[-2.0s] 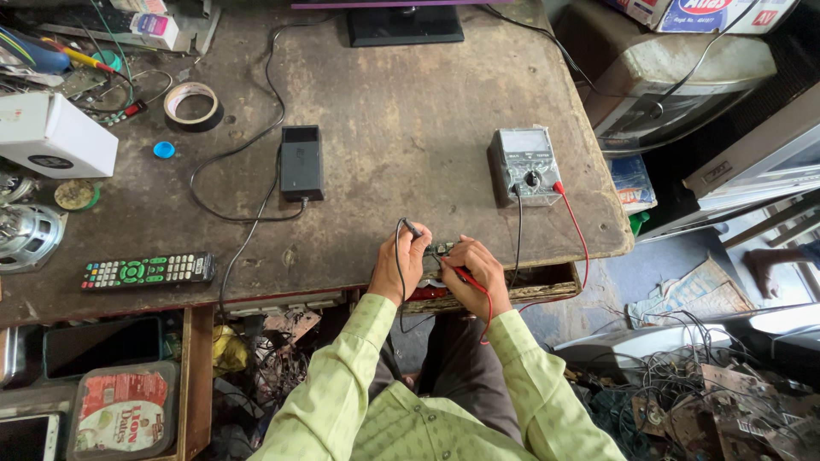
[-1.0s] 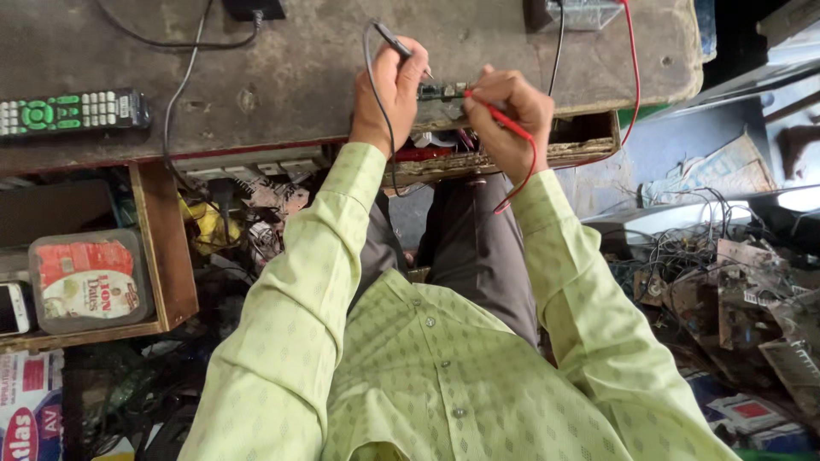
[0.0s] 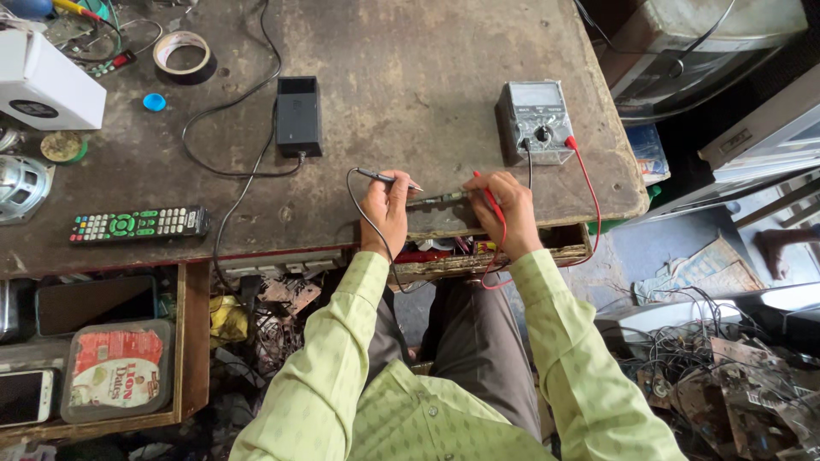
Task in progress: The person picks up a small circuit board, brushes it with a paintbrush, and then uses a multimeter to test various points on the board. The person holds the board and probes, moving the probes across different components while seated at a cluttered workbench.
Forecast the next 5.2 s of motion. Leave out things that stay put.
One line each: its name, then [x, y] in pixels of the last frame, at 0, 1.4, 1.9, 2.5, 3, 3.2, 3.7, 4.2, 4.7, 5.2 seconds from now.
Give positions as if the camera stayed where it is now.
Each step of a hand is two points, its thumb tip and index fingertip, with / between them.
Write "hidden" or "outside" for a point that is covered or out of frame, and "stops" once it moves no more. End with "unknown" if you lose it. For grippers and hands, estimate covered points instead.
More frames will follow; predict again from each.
black multimeter probe: [383, 177] [373, 179] [377, 180] [392, 184] [400, 186] [400, 187] [405, 187] [408, 191] stops
red multimeter probe: [491, 197] [496, 198] [499, 193] [490, 195] [495, 206] [502, 196] [479, 221] stops
left hand: [406, 173]/[410, 177] [394, 175]/[396, 175] [398, 177]/[399, 172] [414, 186]/[412, 186] [420, 190]/[418, 189] [422, 191]/[418, 192] [428, 193]/[423, 194] stops
right hand: [473, 195]/[470, 186] [472, 190]/[472, 188] [475, 181]/[473, 179] [469, 183]/[475, 178] [477, 183]/[469, 177] [498, 178]/[477, 172] [457, 216]/[465, 210] [455, 219]/[460, 216] [453, 217]/[456, 210] [453, 215]/[456, 209]

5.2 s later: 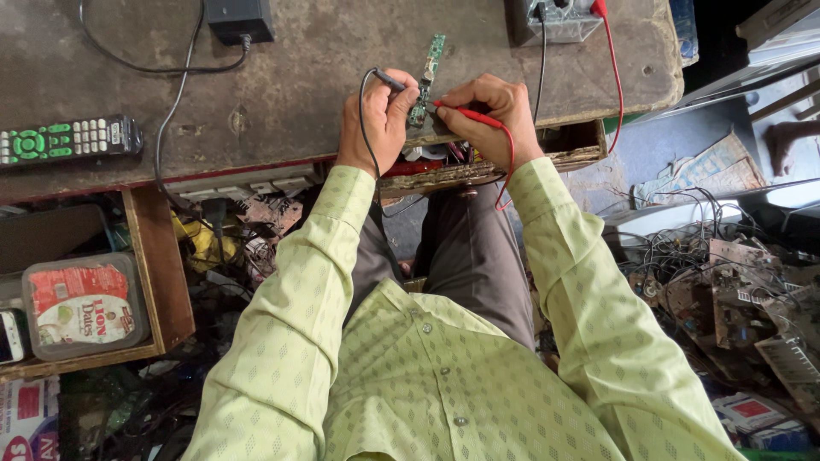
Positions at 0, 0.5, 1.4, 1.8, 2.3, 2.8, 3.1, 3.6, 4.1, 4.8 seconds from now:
black multimeter probe: [393, 83] [397, 85] [390, 85] [391, 82] [391, 82] [388, 81] [388, 67] [393, 75] stops
red multimeter probe: [470, 114] [486, 110] [478, 107] [479, 104] [477, 104] [476, 103] [482, 113] stops
left hand: [415, 86]/[409, 87] [422, 88]/[415, 88] [414, 90]/[409, 91] [415, 88]/[410, 86] [416, 84]/[410, 85] [414, 84]/[408, 83] [419, 75]/[412, 75] [421, 79]/[413, 80] [419, 78]/[412, 78] [418, 72]/[416, 70]
right hand: [445, 111]/[448, 103] [461, 105]/[464, 102] [452, 98]/[452, 95] [453, 96]/[453, 94] [450, 98]/[450, 95] [453, 99]/[453, 98] [459, 109]/[460, 109] [457, 109]/[456, 107] [453, 108]/[451, 105] [450, 107]/[443, 100]

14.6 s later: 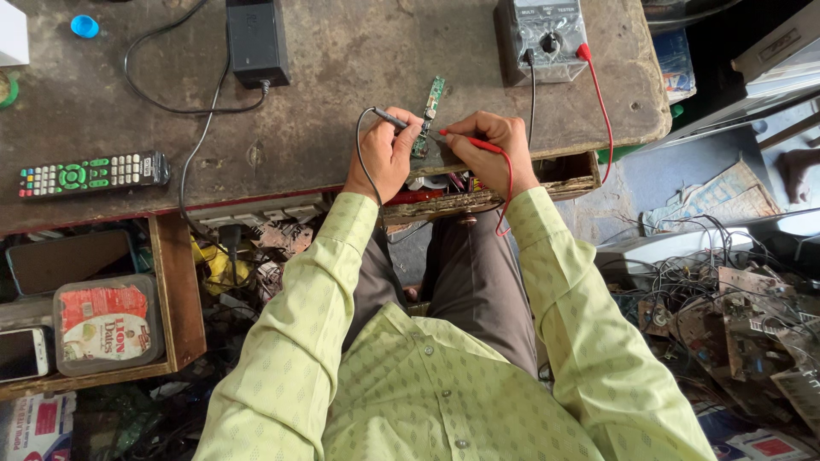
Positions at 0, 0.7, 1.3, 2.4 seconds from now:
black multimeter probe: [393, 120] [382, 101] [359, 99] [398, 119]
red multimeter probe: [475, 142] [474, 142] [445, 105] [475, 123]
left hand: [417, 123]/[414, 126] [409, 103]/[411, 109] [391, 91]/[395, 97] [421, 119]/[413, 114]
right hand: [452, 136]/[450, 132] [453, 135]/[453, 132] [437, 123]/[423, 93] [459, 134]/[451, 115]

